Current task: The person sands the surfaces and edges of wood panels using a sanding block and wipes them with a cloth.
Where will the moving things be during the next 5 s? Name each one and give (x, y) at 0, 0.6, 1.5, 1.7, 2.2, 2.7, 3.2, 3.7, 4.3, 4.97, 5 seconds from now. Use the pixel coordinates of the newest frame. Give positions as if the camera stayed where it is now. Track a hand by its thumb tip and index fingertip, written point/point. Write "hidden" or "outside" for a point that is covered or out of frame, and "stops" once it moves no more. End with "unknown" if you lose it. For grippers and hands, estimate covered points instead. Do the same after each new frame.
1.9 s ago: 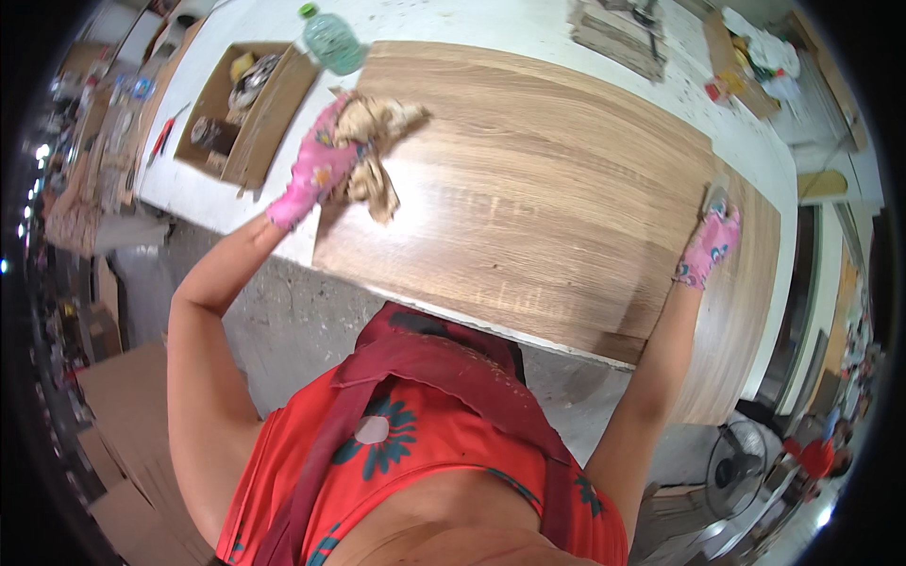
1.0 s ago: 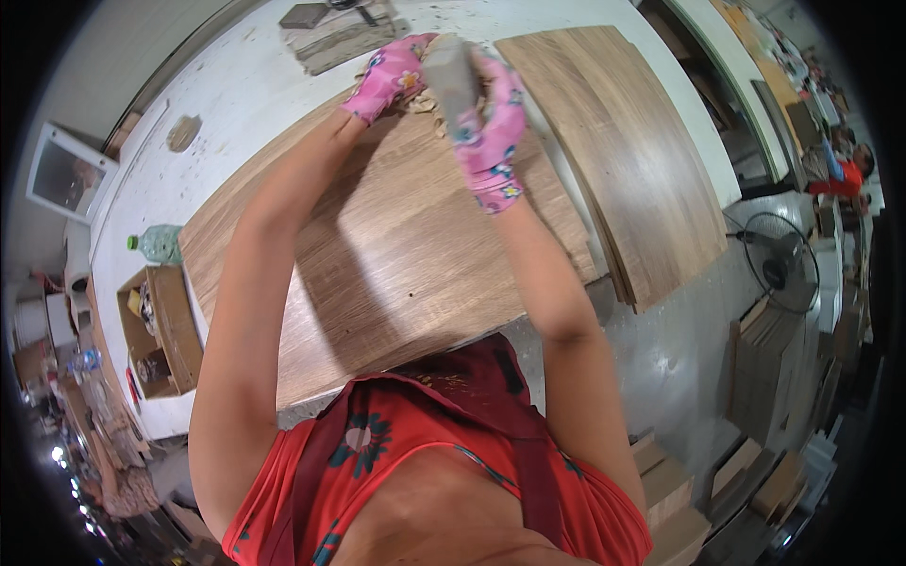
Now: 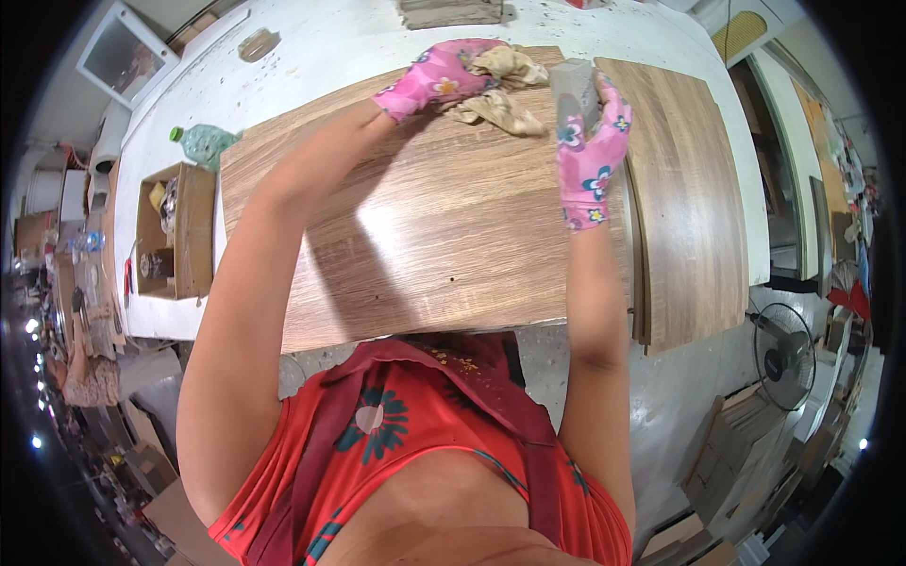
crumpled beige cloth: (501, 88) (258, 198) (251, 289) (262, 270) (255, 265) (520, 134) (664, 149) (662, 195) (467, 207) (399, 173) (406, 170)
gray sanding block: (573, 88) (599, 118) (628, 232) (639, 314) (638, 342) (681, 413) (687, 417) (690, 364) (657, 218) (270, 330) (271, 327)
wood-grain panel: (425, 198) (422, 218) (435, 218) (454, 230) (477, 245) (624, 263) (695, 253) (697, 218) (689, 211) stops
left hand: (456, 102)/(464, 84) (255, 206)/(242, 173) (238, 318)/(224, 289) (245, 288)/(232, 257) (249, 268)/(237, 236) (438, 167)/(446, 108) (667, 142)/(676, 124) (669, 192)/(685, 172) (459, 210)/(464, 160) (363, 301)/(349, 266) (372, 295)/(359, 260)
right hand: (578, 111)/(608, 83) (600, 122)/(612, 101) (628, 240)/(640, 225) (642, 322)/(651, 305) (644, 358)/(658, 341) (686, 418)/(693, 406) (697, 426)/(697, 410) (691, 365)/(694, 361) (655, 250)/(681, 217) (285, 327)/(262, 323) (286, 320)/(264, 314)

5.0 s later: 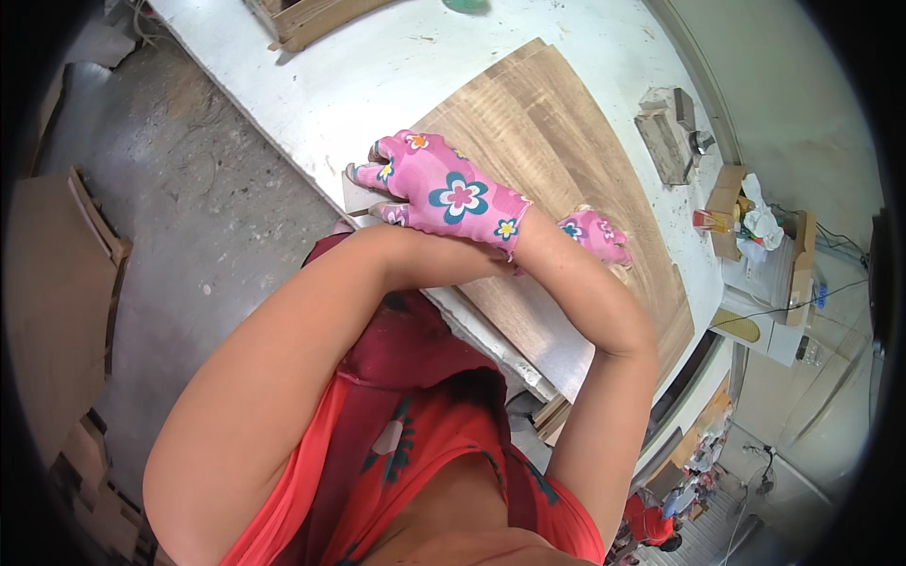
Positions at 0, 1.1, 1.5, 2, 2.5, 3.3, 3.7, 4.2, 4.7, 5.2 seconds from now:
crumpled beige cloth: (620, 246) (577, 290) (581, 284) (592, 275) (591, 274) (583, 258) (581, 250) (584, 260) (521, 150) (531, 152)
gray sanding block: (361, 192) (520, 58) (585, 90) (678, 290) (660, 308) (570, 409) (570, 410) (522, 368) (475, 320) (364, 191)
left hand: (474, 262)/(500, 231) (588, 276)/(621, 254) (577, 270)/(618, 257) (580, 264)/(625, 262) (587, 262)/(623, 256) (578, 246)/(616, 232) (578, 237)/(612, 220) (577, 245)/(616, 232) (523, 123)/(562, 106) (529, 129)/(575, 108)
right hand: (390, 206)/(365, 171) (514, 71)/(525, 52) (587, 98)/(593, 90) (678, 289)/(681, 286) (659, 315)/(670, 309) (555, 407)/(577, 416) (550, 405)/(573, 412) (499, 370)/(530, 375) (454, 341)/(483, 321) (361, 222)/(365, 199)

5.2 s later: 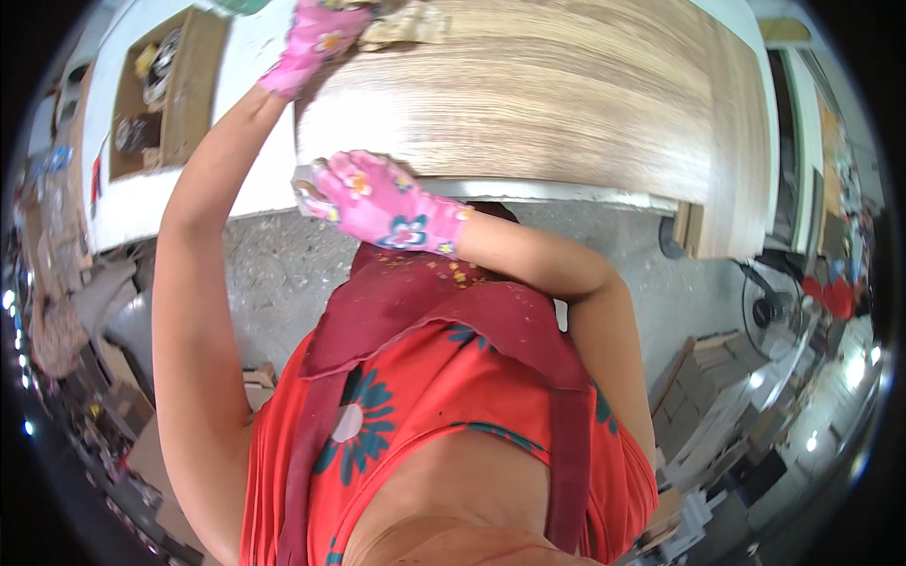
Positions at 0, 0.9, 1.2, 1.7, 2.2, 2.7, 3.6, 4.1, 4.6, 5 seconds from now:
crumpled beige cloth: (399, 18) (527, 183) (653, 197) (692, 204) (693, 128) (682, 9) (313, 40) (286, 159) (250, 84) (174, 50)
gray sanding block: (311, 187) (719, 179) (713, 189) (683, 234) (614, 145) (626, 149) (639, 139) (703, 85) (656, 38) (693, 39)
wood-grain panel: (517, 85) (517, 85) (517, 85) (517, 85) (517, 85) (517, 85) (498, 75) (514, 79) (464, 60) (452, 22)
left hand: (373, 8)/outside (490, 192)/(580, 169) (631, 196)/(687, 191) (692, 199)/(705, 192) (703, 123)/(700, 108) outside (308, 51)/(284, 18) (293, 152)/(276, 121) (234, 71)/(251, 53) (150, 78)/(158, 64)
right hand: (335, 207)/(319, 190) (720, 194)/(727, 186) (722, 204)/(712, 188) (685, 262)/(687, 229) (612, 163)/(617, 125) (627, 162)/(632, 131) (645, 137)/(643, 112) (704, 94)/(708, 82) (666, 54)/(687, 53) (708, 54)/(700, 41)

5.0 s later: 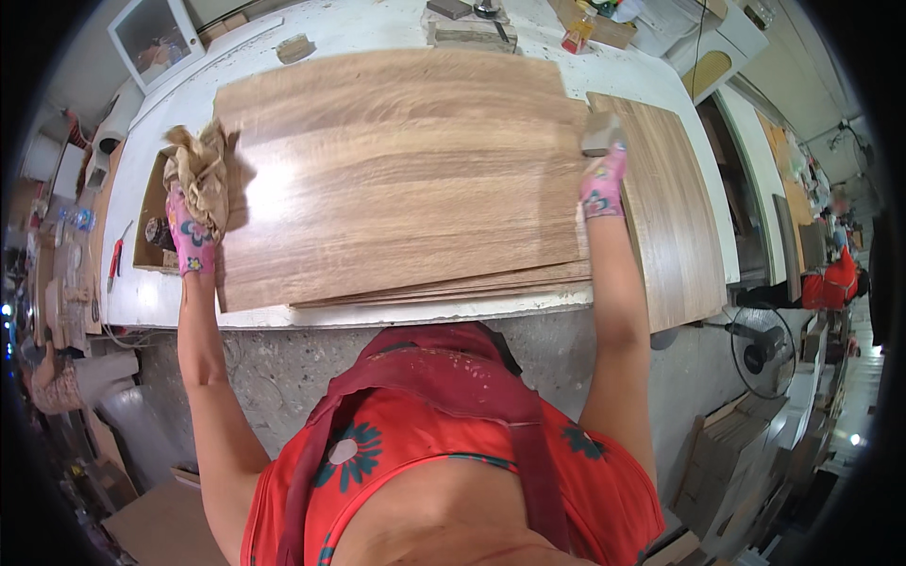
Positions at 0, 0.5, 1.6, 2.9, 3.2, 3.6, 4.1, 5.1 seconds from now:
crumpled beige cloth: (202, 173) (193, 175) (503, 268) (489, 251) (491, 248) (490, 251) (491, 251) (495, 218)
gray sanding block: (600, 133) (726, 138) (312, 240) (362, 111) (502, 102) (593, 107) (608, 190) (597, 145)
wood-grain panel: (411, 170) (432, 155) (455, 213) stops
left hand: (184, 189)/(189, 179) (205, 193)/(206, 178) (510, 267)/(515, 250) (502, 257)/(515, 224) (491, 256)/(517, 223) (483, 256)/(514, 220) (489, 243)/(512, 219) (494, 222)/(515, 204)
right hand: (614, 141)/(609, 132) (743, 153)/(720, 122) (328, 254)/(301, 228) (362, 111)/(375, 104) (506, 105)/(510, 96) (595, 111)/(600, 102) (612, 203)/(617, 181) (597, 152)/(604, 138)

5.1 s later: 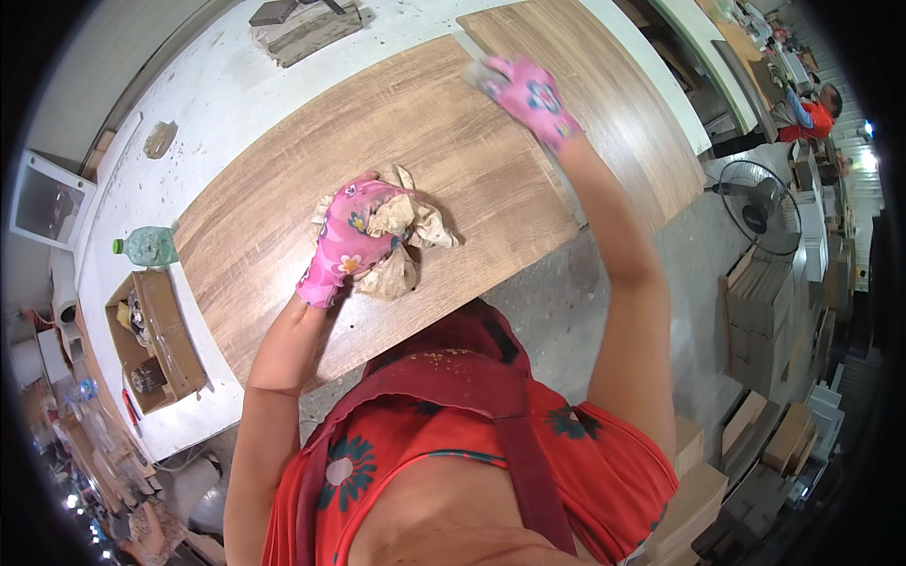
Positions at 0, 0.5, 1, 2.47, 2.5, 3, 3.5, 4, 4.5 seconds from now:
crumpled beige cloth: (396, 226) (396, 224) (395, 221) (268, 245) (268, 245) (261, 257) (347, 361) (532, 250) (564, 224)
gray sanding block: (481, 76) (546, 165) (541, 257) (284, 404) (271, 405) (431, 327) (601, 196) (600, 204) (476, 298)
left hand: (398, 230)/(410, 200) (398, 224)/(411, 192) (391, 217)/(397, 176) (253, 241)/(238, 212) (254, 242)/(241, 212) (257, 244)/(246, 208) (343, 378)/(371, 333) (529, 262)/(574, 222) (577, 222)/(603, 198)
right hand: (484, 85)/(486, 64) (553, 176)/(548, 144) (523, 281)/(547, 249) (303, 405)/(288, 401) (292, 412)/(281, 408) (448, 338)/(442, 318) (599, 215)/(612, 194) (615, 223)/(606, 205) (496, 317)/(490, 272)

